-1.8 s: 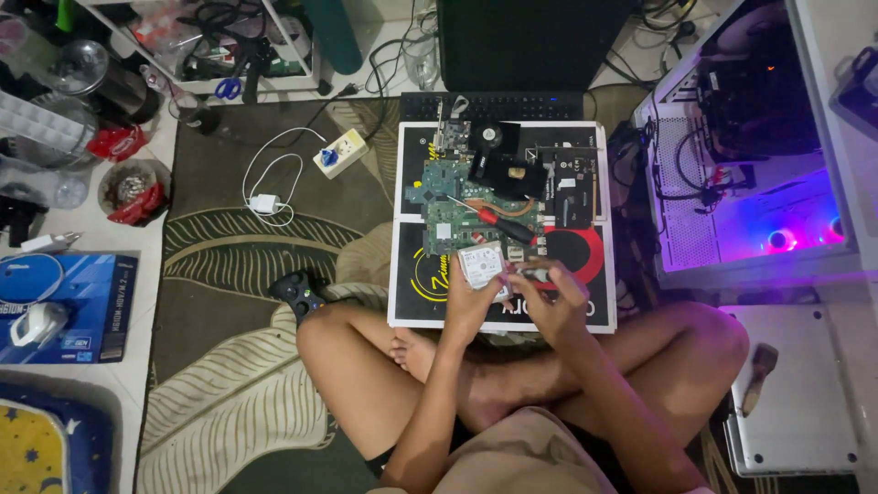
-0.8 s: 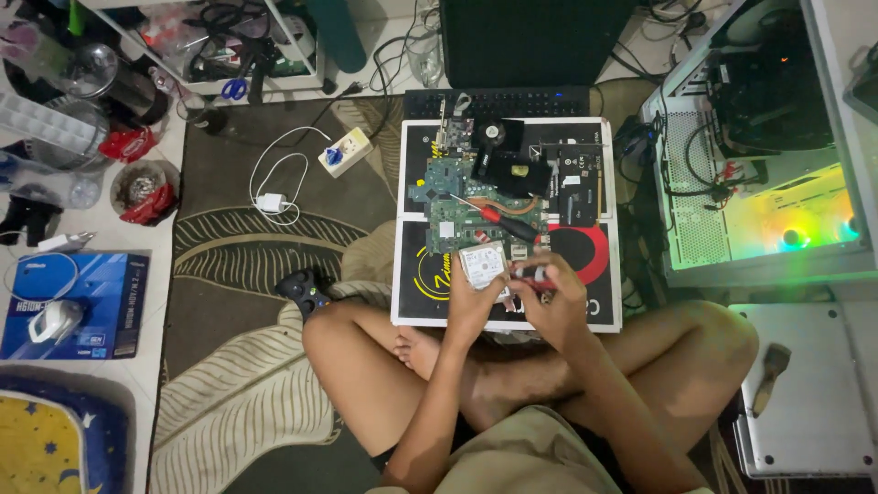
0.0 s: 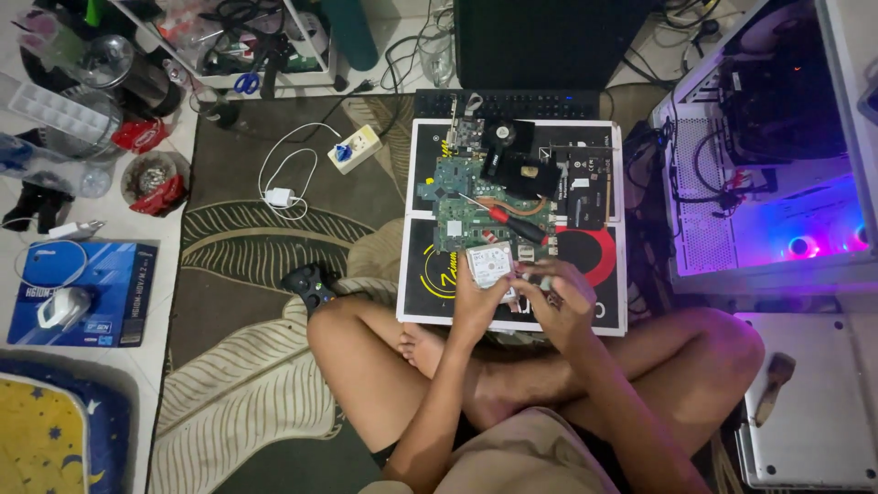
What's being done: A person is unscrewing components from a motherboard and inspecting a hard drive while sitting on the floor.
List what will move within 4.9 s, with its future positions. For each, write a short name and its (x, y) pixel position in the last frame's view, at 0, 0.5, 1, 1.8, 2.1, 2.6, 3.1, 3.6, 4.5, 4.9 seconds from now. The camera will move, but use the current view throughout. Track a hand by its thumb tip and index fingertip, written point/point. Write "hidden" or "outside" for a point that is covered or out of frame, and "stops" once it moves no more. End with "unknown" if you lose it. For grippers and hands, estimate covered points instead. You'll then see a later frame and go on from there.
silver 2.5-inch hard drive: (491, 266) (488, 267) (492, 267) (491, 269) (489, 269) (509, 270) (526, 271) (524, 275) (529, 292) (525, 299)
black and silver precision screwdriver: (540, 280) (538, 277) (536, 280) (540, 284) (541, 286) (483, 240) (433, 279) (426, 288) (566, 263) (572, 280)
left hand: (522, 281)/(499, 254) (512, 282)/(492, 254) (518, 273)/(494, 249) (507, 261)/(492, 256) (507, 263)/(490, 255) (525, 286)/(503, 254) (520, 287)/(497, 257) (527, 292)/(506, 263) (536, 301)/(523, 272) (528, 299)/(514, 290)
right hand: (515, 278)/(530, 283) (517, 281)/(550, 264) (524, 279)/(543, 276) (528, 280)/(554, 279) (527, 277)/(560, 276) (487, 245)/(470, 201) (442, 284)/(434, 278) (439, 289)/(432, 276) (548, 268)/(542, 257) (550, 286)/(548, 279)

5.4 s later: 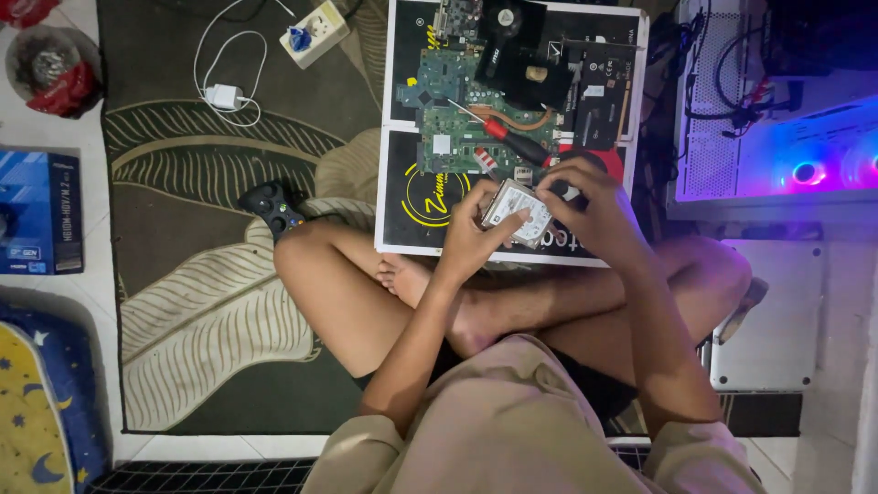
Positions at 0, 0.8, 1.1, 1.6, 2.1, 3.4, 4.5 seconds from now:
silver 2.5-inch hard drive: (517, 213) (519, 216) (507, 212) (493, 213) (493, 220) (491, 227) (492, 227)
black and silver precision screwdriver: (572, 195) (579, 189) (569, 192) (555, 218) (580, 201) (583, 195) (564, 208)
left hand: (525, 215)/(510, 202) (521, 220)/(517, 199) (521, 213)/(512, 197) (515, 208)/(506, 200) (515, 215)/(503, 206) (512, 215)/(502, 207) (507, 219)/(500, 210)
right hand: (544, 198)/(544, 189) (547, 207)/(541, 192) (536, 205)/(530, 195) (528, 211)/(520, 202) (578, 209)/(570, 162) (566, 211)/(648, 181) (550, 222)/(604, 204)

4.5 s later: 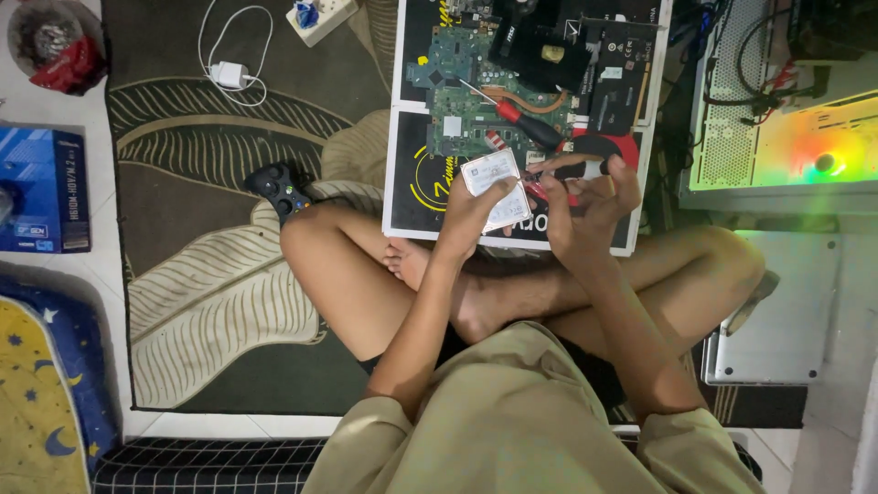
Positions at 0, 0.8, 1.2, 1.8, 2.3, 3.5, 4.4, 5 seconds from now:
silver 2.5-inch hard drive: (497, 189) (502, 193) (511, 200) (512, 196) (512, 195) (507, 199) (505, 196) (505, 190)
black and silver precision screwdriver: (576, 170) (602, 148) (600, 150) (599, 165) (577, 174) (582, 169) (565, 173) (556, 171)
left hand: (513, 181)/(505, 172) (520, 185)/(488, 142) (527, 190)/(527, 175) (532, 193)/(527, 190) (531, 194)/(522, 193) (527, 203)/(526, 172) (523, 199)/(520, 171) (523, 199)/(519, 166)
right hand: (560, 185)/(621, 166) (599, 149)/(691, 123) (584, 153)/(663, 123) (568, 173)/(663, 138) (563, 183)/(619, 153) (568, 180)/(635, 151) (535, 184)/(588, 157) (558, 182)/(581, 166)

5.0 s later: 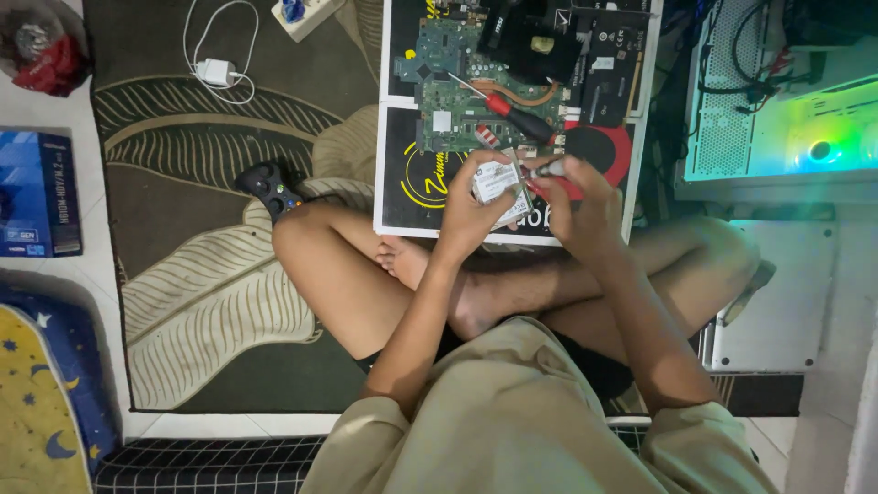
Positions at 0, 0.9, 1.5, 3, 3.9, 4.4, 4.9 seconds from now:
silver 2.5-inch hard drive: (501, 189) (498, 187) (500, 188) (490, 177) (488, 168) (488, 165) (490, 159)
black and silver precision screwdriver: (551, 169) (582, 174) (586, 173) (600, 209) (629, 254) (585, 200) (643, 158)
left hand: (519, 198)/(514, 165) (511, 187)/(499, 164) (511, 188)/(500, 163) (498, 153)/(494, 137) (471, 133)/(485, 122) (476, 129)/(487, 118) (485, 114)/(502, 119)
right hand: (554, 180)/(576, 164) (525, 186)/(570, 165) (523, 182)/(556, 154) (525, 183)/(556, 184) (525, 173)/(562, 182) (531, 166)/(539, 173) (568, 149)/(657, 101)

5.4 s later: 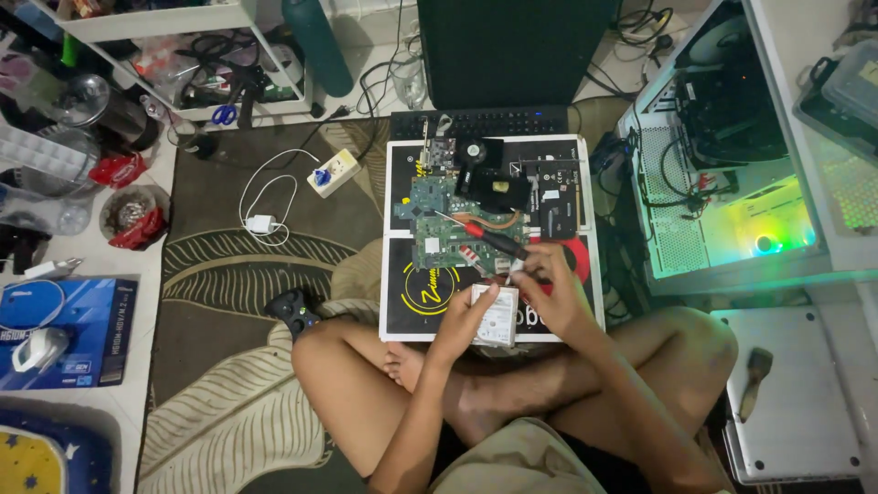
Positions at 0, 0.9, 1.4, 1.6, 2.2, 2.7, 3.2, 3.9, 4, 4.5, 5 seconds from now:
silver 2.5-inch hard drive: (494, 314) (488, 320) (486, 319) (487, 318) (489, 318) (475, 324) (488, 337) (465, 336) (467, 338) (436, 333) (443, 312)
black and silver precision screwdriver: (519, 268) (504, 268) (504, 268) (504, 268) (504, 268) (504, 268) (523, 289) (548, 274) (548, 273) (547, 266) (537, 280)
left hand: (496, 288)/(497, 309) (487, 296)/(489, 316) (486, 295)/(490, 315) (486, 294)/(489, 314) (489, 294)/(491, 315) (472, 294)/(477, 308) (497, 317)/(491, 332) (483, 342)/(467, 322) (488, 344)/(473, 323) (415, 312)/(438, 308) (412, 289)/(442, 271)
right hand: (515, 276)/(528, 250) (599, 287)/(598, 255) (596, 276)/(612, 257) (592, 278)/(609, 257) (623, 263)/(617, 278) (512, 319)/(515, 307) (515, 313)/(501, 300) (562, 285)/(564, 278) (565, 286)/(565, 277) (550, 288)/(559, 283) (539, 294)/(552, 285)

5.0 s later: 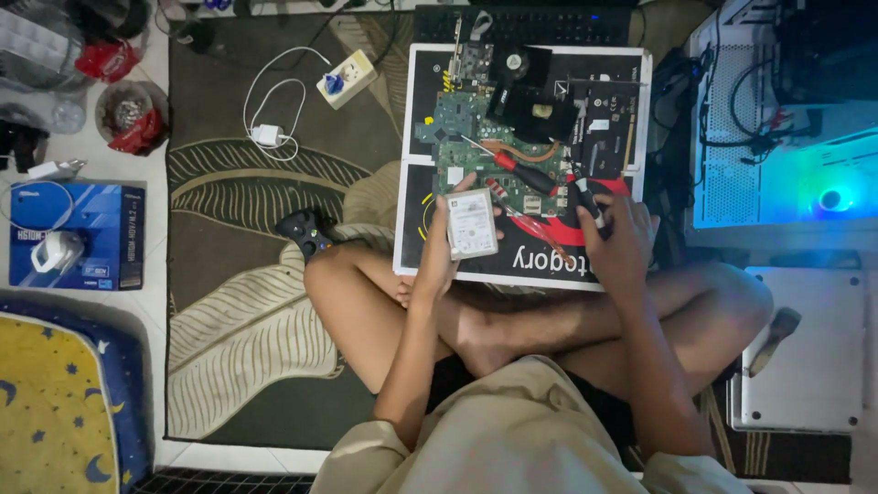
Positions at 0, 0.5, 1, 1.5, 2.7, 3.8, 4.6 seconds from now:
silver 2.5-inch hard drive: (471, 224) (481, 217) (466, 212) (477, 219) (476, 216) (487, 221) (493, 224)
small brush with translucent red handle: (527, 222) (527, 222) (538, 214) (535, 240) (549, 233) (551, 220) (551, 220)
left hand: (438, 196)/(472, 176) (442, 188)/(485, 177) (429, 185)/(468, 162) (443, 185)/(489, 171) (438, 183)/(491, 177) (485, 203)/(472, 174) (494, 206)/(497, 197)
right hand: (580, 211)/(597, 202) (551, 222)/(570, 215) (562, 229)/(557, 221) (537, 245)/(533, 242) (544, 242)/(540, 238) (548, 102)/(553, 89) (585, 197)/(605, 190)

